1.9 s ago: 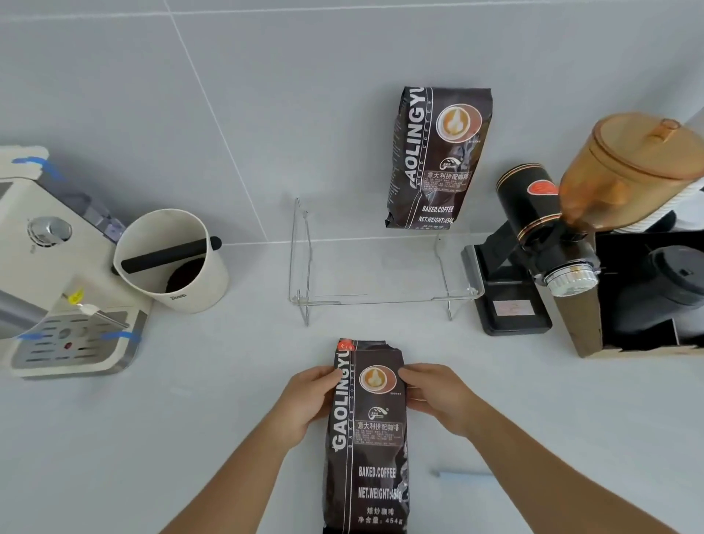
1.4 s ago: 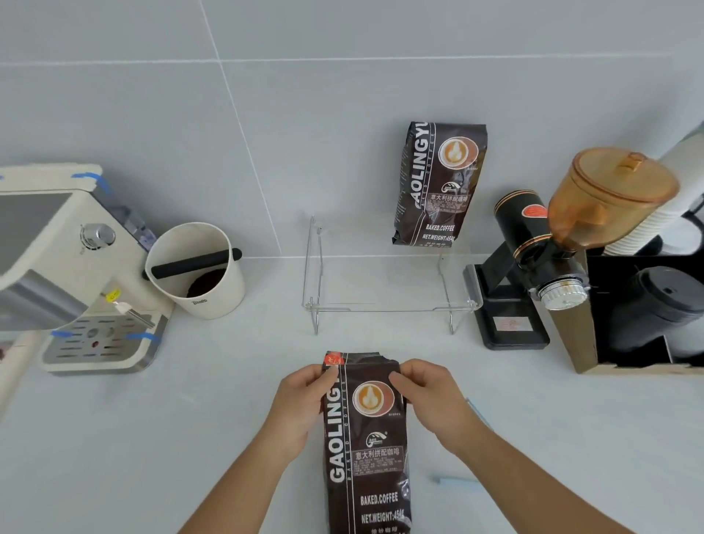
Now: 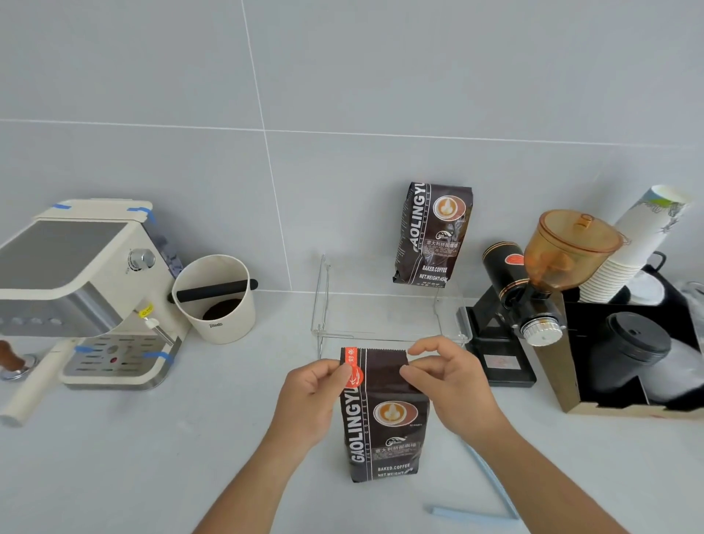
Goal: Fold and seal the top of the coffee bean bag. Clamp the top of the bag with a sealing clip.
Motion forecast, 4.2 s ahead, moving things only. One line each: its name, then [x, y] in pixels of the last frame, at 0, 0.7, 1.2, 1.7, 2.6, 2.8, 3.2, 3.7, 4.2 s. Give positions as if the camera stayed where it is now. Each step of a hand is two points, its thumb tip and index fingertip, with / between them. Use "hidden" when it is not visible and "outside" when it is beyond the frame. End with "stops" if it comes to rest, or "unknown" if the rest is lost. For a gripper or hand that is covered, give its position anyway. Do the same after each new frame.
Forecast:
dark brown coffee bean bag: [384, 418] [386, 432] [386, 437] [386, 442] [389, 437] [391, 437] [389, 438] [390, 436] [386, 441]
light blue sealing clip: [493, 509] [493, 509] [493, 509] [493, 509] [493, 509] [497, 487] [505, 472] [456, 395] [387, 404]
left hand: [347, 366]/[358, 377] [360, 379]/[362, 372] [374, 412]/[378, 382] [365, 404]/[375, 398] [353, 411]/[361, 406] [355, 411]/[366, 404] [352, 410]/[360, 402] [352, 413]/[364, 400] [351, 413]/[351, 397]
right hand: [403, 373]/[410, 362] [399, 381]/[394, 382] [395, 380]/[391, 379] [403, 405]/[394, 400] [512, 480]/[506, 474] [513, 506]/[512, 510] [521, 489]/[521, 499] [473, 396]/[474, 399] [428, 389]/[418, 396]

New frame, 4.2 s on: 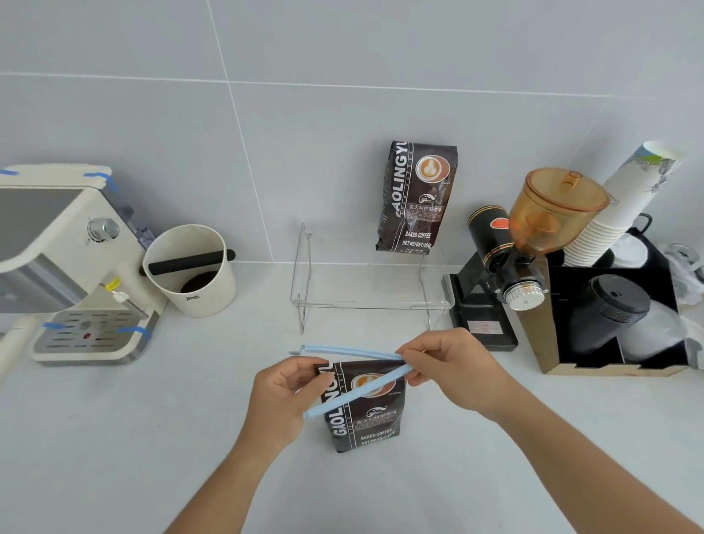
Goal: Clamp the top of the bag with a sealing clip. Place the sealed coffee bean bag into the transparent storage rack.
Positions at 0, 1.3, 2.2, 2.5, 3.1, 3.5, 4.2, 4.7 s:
dark brown coffee bean bag: [364, 407] [363, 407] [364, 413] [364, 411] [365, 400] [355, 315] [338, 187] [340, 201]
light blue sealing clip: [357, 372] [348, 369] [354, 378] [356, 376] [357, 362] [346, 263] [325, 114] [326, 141]
left hand: [330, 381]/[329, 366] [323, 378]/[310, 362] [325, 381]/[300, 385] [328, 398]/[332, 378] [329, 421]/[335, 400] [313, 337]/[318, 315] [303, 202]/[308, 184] [312, 216]/[314, 201]
right hand: [407, 356]/[396, 363] [402, 374]/[395, 370] [405, 383]/[397, 366] [403, 398]/[395, 374] [396, 408]/[384, 396] [390, 324]/[376, 307] [365, 195]/[353, 179] [359, 210]/[350, 193]

